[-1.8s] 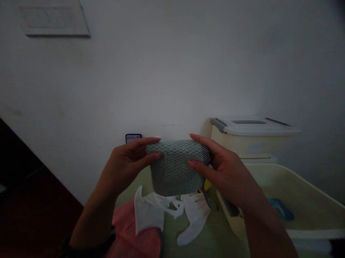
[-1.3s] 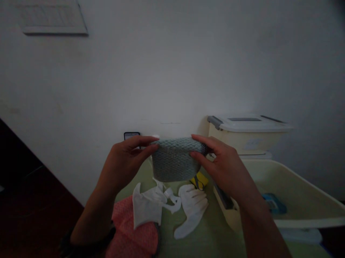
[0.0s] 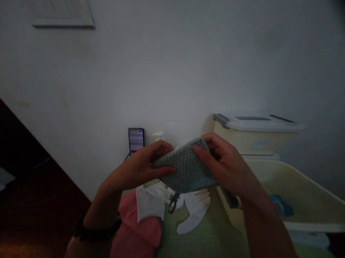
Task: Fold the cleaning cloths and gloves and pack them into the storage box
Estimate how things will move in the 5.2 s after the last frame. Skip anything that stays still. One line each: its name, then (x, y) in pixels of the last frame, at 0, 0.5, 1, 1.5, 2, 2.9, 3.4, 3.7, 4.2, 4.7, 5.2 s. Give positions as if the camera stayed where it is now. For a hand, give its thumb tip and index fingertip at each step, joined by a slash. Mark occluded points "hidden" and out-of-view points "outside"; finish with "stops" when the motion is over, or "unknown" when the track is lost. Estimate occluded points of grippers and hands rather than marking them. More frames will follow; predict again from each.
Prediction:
light green cleaning cloth: (186, 168) (182, 169) (183, 169) (178, 171) (187, 175) (178, 177) (178, 172) (174, 167) (179, 170) (180, 160) (175, 158)
left hand: (176, 170)/(174, 158) (169, 161)/(166, 154) (168, 159)/(159, 152) (162, 158)/(161, 157) (168, 171)/(168, 167) (164, 168)/(161, 167) (164, 162)/(160, 159) (161, 151)/(156, 147) (168, 159)/(165, 144) (169, 153)/(173, 141) (169, 151)/(167, 140)
right hand: (194, 148)/(193, 151) (195, 169)/(190, 159) (201, 159)/(198, 147) (194, 164)/(195, 162) (197, 163)/(198, 161) (196, 167)/(197, 168) (195, 160)/(193, 150) (198, 144)/(197, 152) (185, 156)/(188, 161) (194, 140)/(186, 144) (183, 154)/(178, 152)

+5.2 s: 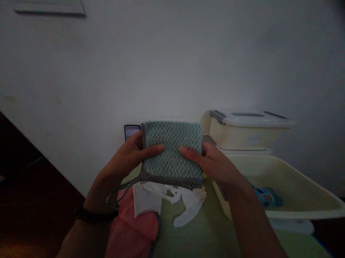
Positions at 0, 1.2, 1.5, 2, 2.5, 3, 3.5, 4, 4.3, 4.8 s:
light green cleaning cloth: (172, 153) (169, 185) (169, 185) (170, 187) (168, 182) (172, 194) (172, 190) stops
left hand: (166, 147)/(164, 135) (165, 191)/(168, 176) (165, 193)/(168, 176) (162, 206)/(170, 180) (155, 182)/(158, 174) (160, 177)/(158, 181) (162, 179)/(160, 180) (161, 178)/(158, 179) (160, 177)/(156, 175) (159, 183)/(155, 180)
right hand: (180, 149)/(175, 148) (168, 198)/(170, 178) (168, 205)/(170, 178) (183, 199)/(172, 183) (182, 191)/(176, 184) (190, 178)/(184, 177) (182, 185)/(179, 181) (183, 183)/(179, 181) (183, 185)/(180, 183) (185, 184)/(182, 183)

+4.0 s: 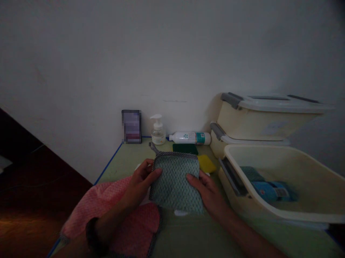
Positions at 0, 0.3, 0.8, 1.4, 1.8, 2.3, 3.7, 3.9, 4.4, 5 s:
light green cleaning cloth: (176, 182) (177, 180) (176, 180) (179, 186) (180, 191) (174, 182) (178, 179) (181, 182) (177, 182) (166, 179)
left hand: (162, 169)/(159, 169) (161, 168)/(157, 165) (160, 174)/(156, 171) (161, 172)/(154, 173) (162, 167)/(158, 162) (164, 168)/(159, 168) (174, 186)/(177, 176) (175, 194)/(182, 185) (167, 180)/(160, 175) (140, 161)/(142, 149)
right hand: (187, 174)/(183, 172) (188, 176)/(184, 174) (189, 175)/(186, 174) (194, 174)/(191, 182) (196, 168)/(189, 175) (187, 174)/(185, 163) (182, 204)/(182, 190) (176, 201)/(184, 193) (189, 186)/(191, 181) (197, 166)/(192, 171)

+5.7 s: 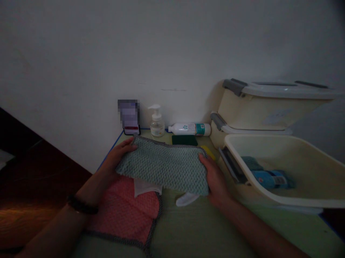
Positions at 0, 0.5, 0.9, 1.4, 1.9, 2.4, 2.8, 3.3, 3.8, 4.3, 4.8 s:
light green cleaning cloth: (164, 167) (166, 173) (166, 172) (166, 171) (190, 115) (199, 140) (200, 143) (175, 116) (174, 108) (185, 112) (200, 111)
left hand: (138, 149)/(138, 140) (138, 145)/(136, 145) (141, 144)/(137, 148) (135, 139)/(131, 145) (134, 95)/(129, 97) (156, 109)/(156, 117) (182, 131)/(191, 127) (158, 117)/(160, 110) (156, 104)/(157, 102) (174, 111)/(170, 95) (155, 101)/(157, 117)
right hand: (199, 155)/(195, 153) (195, 156)/(192, 158) (197, 155)/(193, 158) (196, 156)/(197, 161) (265, 81)/(267, 92) (239, 136)/(241, 143) (210, 147)/(214, 122) (192, 101)/(189, 113) (201, 96)/(199, 92) (207, 98)/(209, 88) (245, 94)/(225, 122)

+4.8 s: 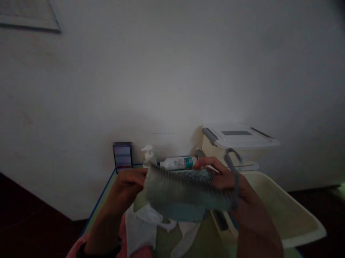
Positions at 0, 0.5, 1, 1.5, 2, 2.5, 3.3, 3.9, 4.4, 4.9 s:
light green cleaning cloth: (184, 192) (182, 199) (188, 192) (184, 183) (183, 182) (177, 177) (179, 178) (182, 200) (188, 200) (192, 192)
left hand: (153, 184)/(154, 192) (159, 169)/(146, 169) (164, 169)/(158, 166) (161, 168)/(153, 169) (159, 172)/(159, 171) (156, 164)/(149, 166) (162, 170)/(159, 169) (176, 187)/(185, 184) (176, 190)/(178, 182) (170, 185)/(166, 180)
right hand: (210, 182)/(200, 202) (203, 180)/(198, 165) (213, 183)/(196, 174) (218, 178)/(207, 159) (207, 167)/(205, 156) (200, 172)/(197, 161) (200, 173)/(195, 157) (185, 188)/(182, 181) (195, 179)/(193, 176) (211, 176)/(205, 173)

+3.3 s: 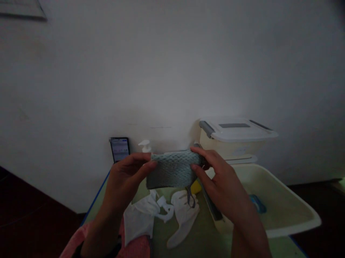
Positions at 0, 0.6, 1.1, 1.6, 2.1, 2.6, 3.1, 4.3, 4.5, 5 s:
light green cleaning cloth: (173, 170) (174, 191) (181, 191) (185, 183) (173, 192) (177, 188) (174, 197) (174, 199) (174, 201) (167, 199)
left hand: (156, 162)/(152, 162) (169, 179)/(177, 176) (170, 182)/(172, 174) (163, 177)/(160, 172) (168, 178)/(165, 170) (169, 177)/(169, 171) (170, 175)/(173, 170) (169, 179)/(173, 179) (169, 180)/(175, 180) (167, 181)/(169, 179)
right hand: (195, 165)/(190, 150) (177, 179)/(175, 172) (188, 170)/(186, 168) (204, 168)/(198, 165) (185, 195)/(182, 180) (190, 176)/(191, 175) (175, 186)/(172, 183) (175, 182)/(180, 184) (176, 183)/(181, 185) (175, 191)/(178, 189)

